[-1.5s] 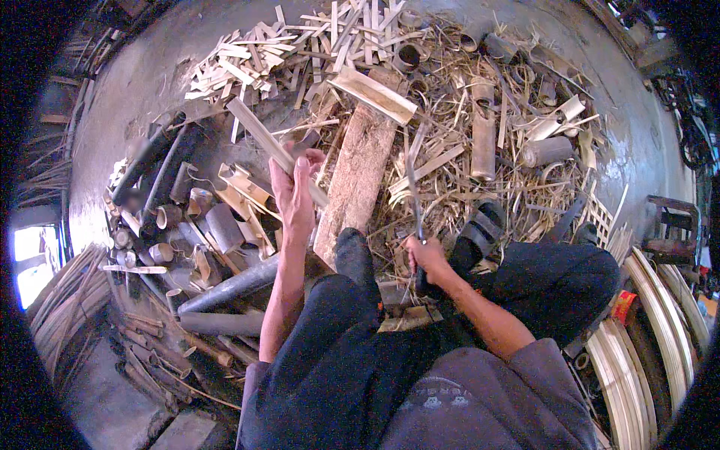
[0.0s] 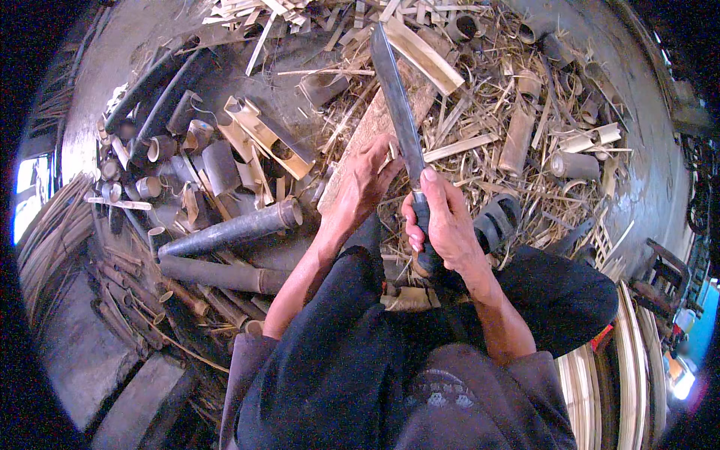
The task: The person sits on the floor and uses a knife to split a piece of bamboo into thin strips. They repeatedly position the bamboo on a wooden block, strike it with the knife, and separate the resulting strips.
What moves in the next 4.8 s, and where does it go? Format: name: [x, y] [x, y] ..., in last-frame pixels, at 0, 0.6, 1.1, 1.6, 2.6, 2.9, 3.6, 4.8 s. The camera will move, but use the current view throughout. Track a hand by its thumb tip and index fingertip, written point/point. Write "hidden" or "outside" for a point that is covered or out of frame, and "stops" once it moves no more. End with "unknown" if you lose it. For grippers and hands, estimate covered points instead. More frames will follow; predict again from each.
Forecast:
large knife with black handle: [405, 135] [409, 134] [407, 134] [408, 126] [361, 147] [344, 171] [396, 177] [406, 131]
flat bamboo strip: [394, 150] [399, 149] [398, 149] [406, 146] [377, 160] [361, 156] [358, 155] [394, 146]
left hand: [399, 162]/[397, 148] [406, 162]/[406, 142] [403, 165]/[400, 149] [410, 158]/[406, 145] [355, 150]/[355, 170] [320, 147]/[327, 168] [326, 142]/[327, 159] [400, 158]/[394, 146]
right hand: [429, 167]/[413, 210] [431, 171]/[415, 209] [428, 172]/[414, 204] [423, 179]/[417, 150] [387, 197]/[386, 197] [375, 213]/[373, 223] [404, 204]/[399, 216] [427, 168]/[412, 202]

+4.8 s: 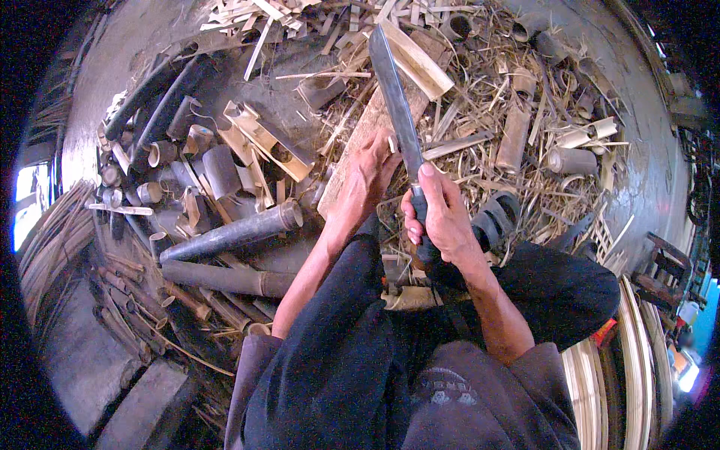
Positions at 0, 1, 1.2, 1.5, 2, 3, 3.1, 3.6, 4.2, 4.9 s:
large knife with black handle: [404, 129] [406, 129] [402, 126] [403, 127] [404, 116] [397, 147] [387, 128] [404, 126] [413, 130] [399, 137]
flat bamboo strip: [393, 145] [398, 144] [396, 143] [399, 144] [404, 141] [383, 164] [396, 160] [400, 153] [425, 130] [417, 126]
left hand: [399, 157]/[392, 146] [407, 156]/[399, 141] [405, 151]/[398, 139] [408, 153]/[399, 140] [407, 150]/[402, 140] [362, 189]/[348, 159] [377, 170]/[364, 141] [427, 120]/[420, 106] [444, 128]/[435, 117] [444, 119]/[430, 105]
right hand: [425, 165]/[411, 200] [422, 167]/[408, 191] [420, 170]/[400, 166] [416, 172]/[411, 151] [421, 176]/[416, 151] [420, 186]/[413, 161] [415, 178]/[413, 162] [407, 161]/[407, 154] [416, 159]/[422, 164] [405, 165]/[412, 169]

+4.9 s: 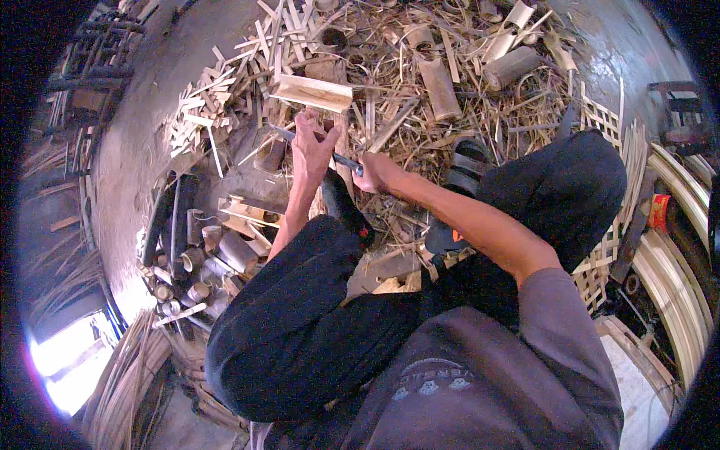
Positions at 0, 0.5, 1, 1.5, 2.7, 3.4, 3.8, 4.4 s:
large knife with black handle: [335, 156] [339, 180] [342, 192] [340, 199] [323, 209] [347, 198] [355, 197] [363, 183]
flat bamboo strip: [323, 144] [324, 178] [318, 187] [289, 210] [266, 183] stops
left hand: [337, 125]/[324, 123] [327, 139]/[322, 138] [315, 148]/[311, 146] [265, 168]/[263, 168] [275, 207]/[284, 210] [281, 204]/[293, 204] [285, 206]/[293, 212] [286, 208]/[297, 207]
right hand: [353, 174]/[364, 174] [358, 192]/[364, 188] [364, 202]/[371, 198] [376, 199]/[376, 191] [356, 226]/[363, 216] [369, 220]/[387, 217] [374, 211]/[391, 211] [383, 202]/[399, 204]

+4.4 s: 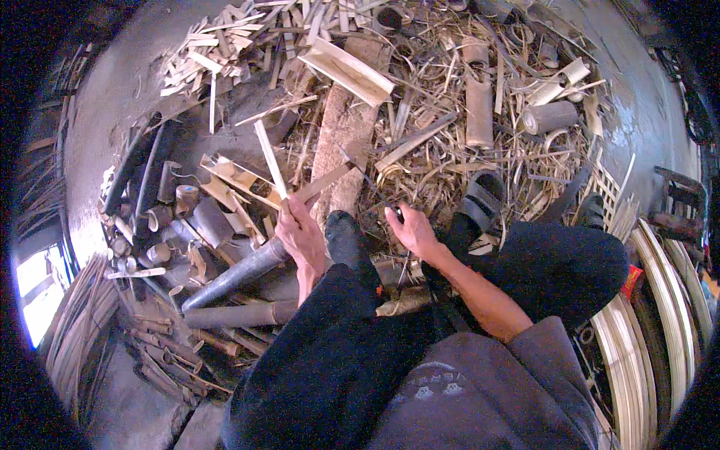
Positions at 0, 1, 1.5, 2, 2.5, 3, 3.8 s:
large knife with black handle: [371, 183] [371, 179] [373, 173] [324, 203] [360, 174] [326, 193] [393, 113]
flat bamboo strip: [273, 163] [269, 160] [313, 169] [314, 177] [296, 185] [325, 155] [290, 143]
left hand: [292, 198]/[301, 197] [275, 157]/[261, 153] [289, 166]/[296, 163] [282, 191]/[297, 198] [316, 170]/[305, 159] [333, 197]/[336, 180] [293, 137]/[297, 128]
right hand: [388, 211]/[401, 215] [388, 213]/[399, 208] [389, 205]/[401, 201] [350, 223]/[363, 219] [375, 206]/[387, 201] [380, 193]/[387, 180] [408, 156]/[420, 158]

